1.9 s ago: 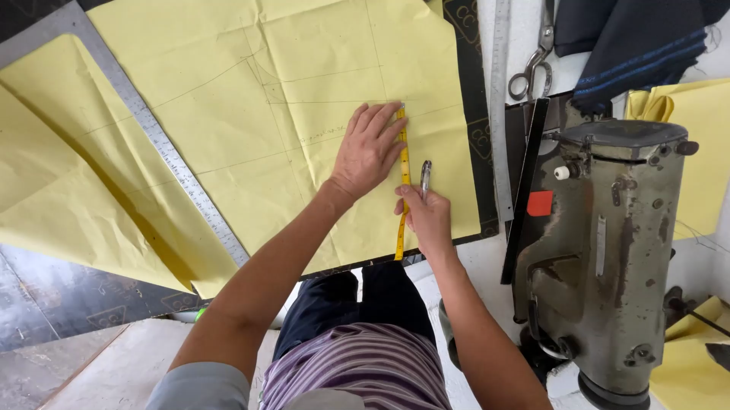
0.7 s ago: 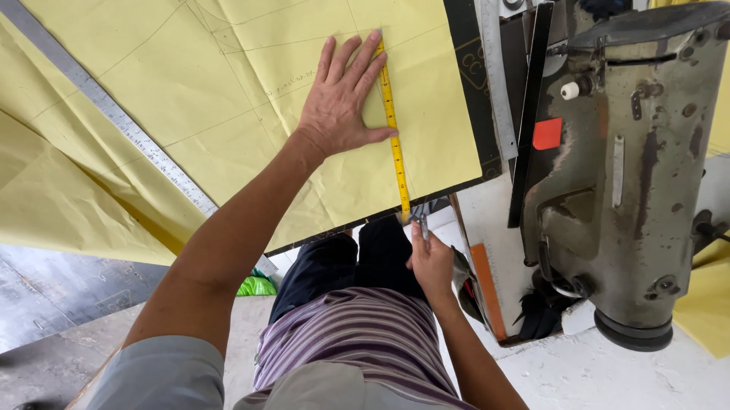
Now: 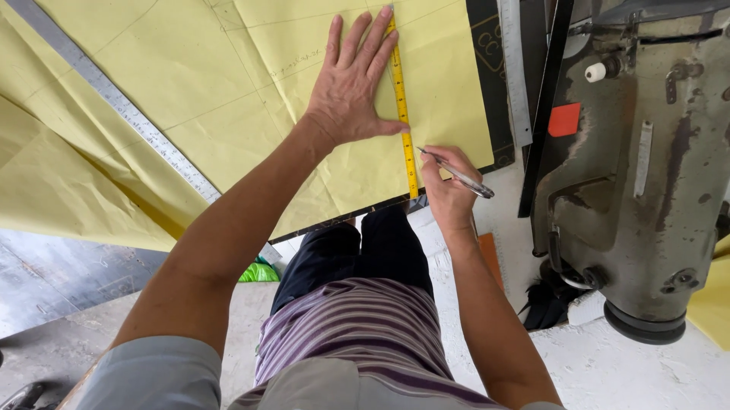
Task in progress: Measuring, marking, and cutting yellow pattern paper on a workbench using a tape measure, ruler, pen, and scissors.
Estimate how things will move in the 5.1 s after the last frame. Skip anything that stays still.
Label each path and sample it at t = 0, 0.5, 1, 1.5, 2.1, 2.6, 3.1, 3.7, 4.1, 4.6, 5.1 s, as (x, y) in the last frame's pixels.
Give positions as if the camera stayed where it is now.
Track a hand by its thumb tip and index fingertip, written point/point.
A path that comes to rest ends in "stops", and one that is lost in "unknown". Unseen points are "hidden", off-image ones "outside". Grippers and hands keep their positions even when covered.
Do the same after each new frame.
yellow tape measure: (406, 139) (407, 143) (408, 141) (408, 143) (408, 146) (315, 183) (404, 210) (396, 111) (401, 120) (411, 145) (411, 147)
silver pen: (459, 174) (452, 172) (461, 180) (463, 183) (491, 209) (467, 302) (448, 238) (415, 141) (420, 138) (444, 201) (442, 200)
left hand: (411, 133)/(395, 32) (412, 137)/(395, 31) (414, 138)/(395, 31) (413, 137)/(395, 31) (413, 124)/(403, 62) (110, 15)/(109, 16) (391, 195)/(420, 185) (375, 56)/(395, 17) (401, 75)/(396, 39) (420, 117)/(398, 34) (420, 120)/(397, 34)
right hand: (425, 155)/(423, 151) (423, 154)/(419, 150) (427, 165)/(423, 162) (429, 165)/(425, 163) (460, 180)/(450, 181) (451, 311)/(447, 327) (422, 245)/(397, 214) (398, 155)/(387, 163) (400, 150)/(387, 162) (423, 210)/(411, 214) (424, 209)/(412, 210)

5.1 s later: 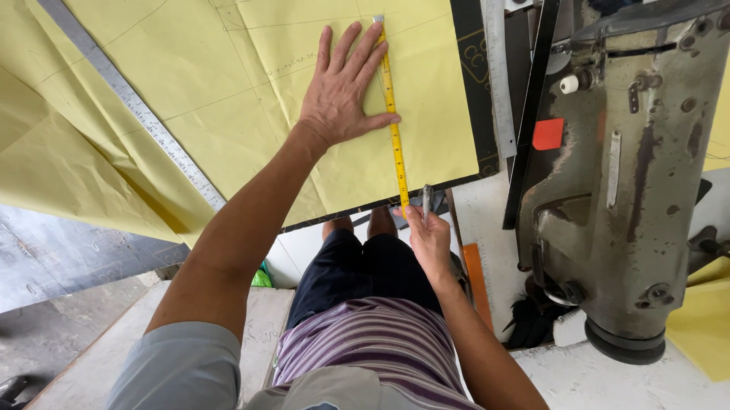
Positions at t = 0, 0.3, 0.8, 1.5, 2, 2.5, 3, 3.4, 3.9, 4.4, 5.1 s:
yellow tape measure: (397, 148) (393, 141) (390, 135) (389, 137) (392, 162) (307, 231) (437, 243) (469, 287) (351, 247) (332, 188) (347, 205)
silver pen: (427, 203) (484, 185) (436, 106) (431, 111) (448, 165) (458, 279) (571, 263) (539, 315) (367, 213) (329, 174) (348, 191)
large yellow pattern paper: (194, 108) (194, 108) (194, 108) (194, 108) (194, 108) (194, 108) (194, 108) (70, 132) (133, 87) (172, 79) (129, 125)
left hand: (405, 120)/(386, 39) (400, 125)/(382, 39) (397, 123)/(381, 38) (399, 123)/(377, 43) (387, 131)/(380, 120) (49, 161)/(59, 158) (301, 277)/(301, 254) (151, 223)/(131, 203) (100, 140)/(39, 125) (81, 113)/(42, 117) (25, 326)/(12, 326)
right hand: (408, 210)/(398, 211) (456, 177)/(426, 203) (402, 98)/(394, 97) (399, 98)/(390, 98) (428, 161)/(420, 173) (439, 285)/(443, 298) (543, 249)/(536, 243) (513, 307)/(506, 313) (348, 227)/(361, 226) (329, 197)/(341, 182) (348, 216)/(349, 211)

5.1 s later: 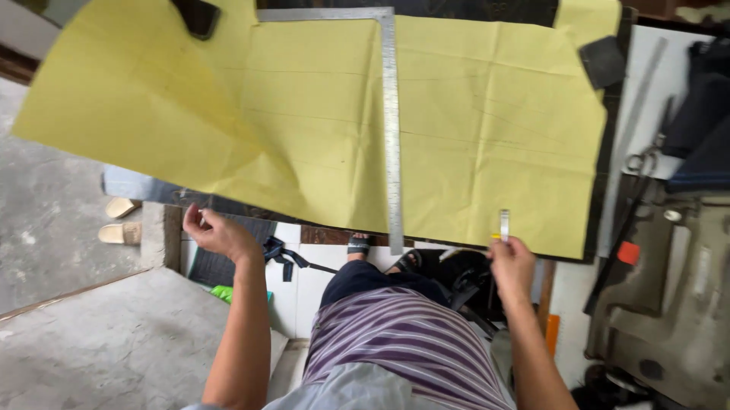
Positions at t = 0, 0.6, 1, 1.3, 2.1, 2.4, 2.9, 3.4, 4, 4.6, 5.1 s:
yellow tape measure: (496, 236) (481, 262) (455, 223) (447, 154) (452, 140) (451, 145) (451, 157) (449, 146) (447, 151) stops
silver pen: (504, 225) (563, 320) (494, 229) (456, 185) (456, 175) (452, 200) (452, 209) (448, 216) (476, 216) stops
large yellow pattern paper: (325, 125) (347, 109) stops
left hand: (205, 211)/(194, 206) (417, 201)/(411, 205) (455, 208)/(449, 205) (443, 111)/(444, 100) (458, 119)/(460, 94) (458, 118)/(461, 92) (458, 124)/(459, 86) (442, 207)/(448, 174) stops
right hand: (495, 243)/(493, 242) (563, 334)/(553, 339) (487, 242)/(486, 234) (446, 194)/(439, 200) (447, 182)/(437, 190) (444, 206)/(433, 217) (445, 213)/(436, 230) (438, 219)/(429, 235) (459, 196)/(460, 192) (451, 200)/(451, 194) (451, 200)/(451, 195)

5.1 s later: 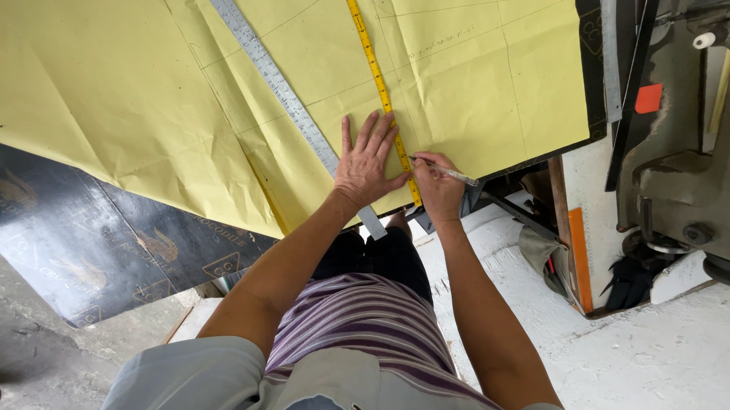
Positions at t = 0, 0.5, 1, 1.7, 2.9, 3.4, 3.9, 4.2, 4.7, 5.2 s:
yellow tape measure: (384, 98) (385, 100) (385, 101) (386, 101) (420, 129) (537, 243) (586, 241) (573, 253) (483, 238) (483, 238)
silver pen: (447, 172) (447, 172) (447, 172) (449, 174) (474, 182) (667, 254) (678, 246) (553, 227) (343, 195) (498, 85)
large yellow pattern paper: (251, 108) (251, 108) (251, 108) (251, 108) (251, 108) (251, 108) (251, 108) (249, 120) (230, 125) (249, 120)
right hand: (415, 162)/(413, 155) (415, 161)/(413, 154) (416, 162)/(413, 155) (416, 165)/(413, 159) (447, 193)/(437, 180) (636, 241)/(612, 257) (659, 240)/(648, 236) (559, 235)/(557, 218) (343, 212)/(347, 180) (506, 103)/(506, 93)

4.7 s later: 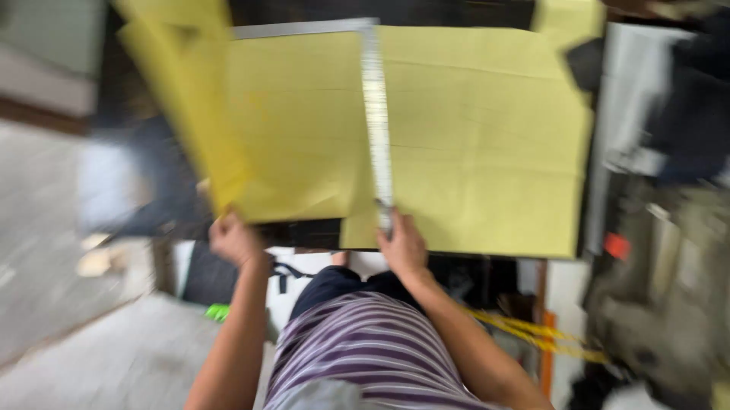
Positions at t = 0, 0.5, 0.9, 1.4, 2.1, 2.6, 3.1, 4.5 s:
silver pen: (386, 219) (521, 191) (605, 185) (619, 188) (502, 203) (507, 208) (447, 220) (446, 156)
metal L-square ruler: (374, 102) (374, 102) (374, 102) (374, 97) (368, 75) (200, 115) (212, 187) hidden
curved metal ruler: (624, 185) (624, 185) (624, 185) (629, 116) (499, 129) (482, 128) (350, 190) (388, 210)
large yellow pattern paper: (336, 131) (337, 139) (351, 151) (436, 144) stops
left hand: (232, 212)/(230, 214) (234, 239)/(238, 233) (248, 235)/(219, 220) (383, 173)/(374, 176) (385, 156)/(375, 151) (234, 176)/(222, 174) (247, 180)/(222, 179) (411, 202)/(359, 195)
right hand: (379, 232)/(394, 209) (523, 205)/(525, 199) (602, 194)/(605, 199) (616, 202)/(622, 202) (494, 209)/(497, 209) (505, 213)/(510, 210) (446, 222)/(446, 211) (436, 160)/(428, 158)

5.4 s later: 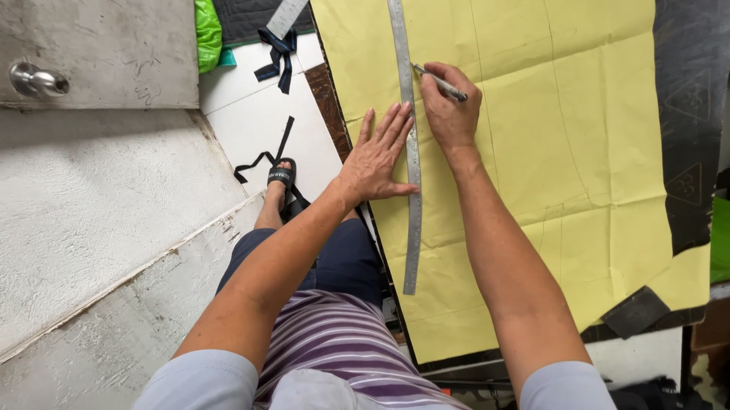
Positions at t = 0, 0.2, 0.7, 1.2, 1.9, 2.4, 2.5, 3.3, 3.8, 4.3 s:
silver pen: (441, 83) (440, 115) (447, 261) (532, 324) (527, 322) (523, 323) (516, 326) (486, 335) (473, 307) (456, 245)
curved metal ruler: (409, 125) (412, 143) (416, 164) (417, 187) (414, 205) (420, 242) (423, 247) (425, 248) (422, 241) (421, 239)
left hand: (421, 191)/(414, 116) (422, 192)/(413, 117) (424, 195)/(417, 121) (431, 185)/(398, 164) (416, 199)/(410, 202) (431, 275)/(421, 236) (441, 285)/(426, 234) (445, 286)/(422, 227) (440, 287)/(422, 228) (438, 286)/(422, 228)
right hand: (428, 76)/(423, 69) (426, 107)/(420, 100) (434, 250)/(429, 240) (524, 314)/(511, 309) (515, 314)/(505, 310) (501, 317)/(501, 305) (491, 320)/(491, 311) (468, 332)/(468, 329) (456, 312)/(456, 310) (435, 257)/(435, 253)

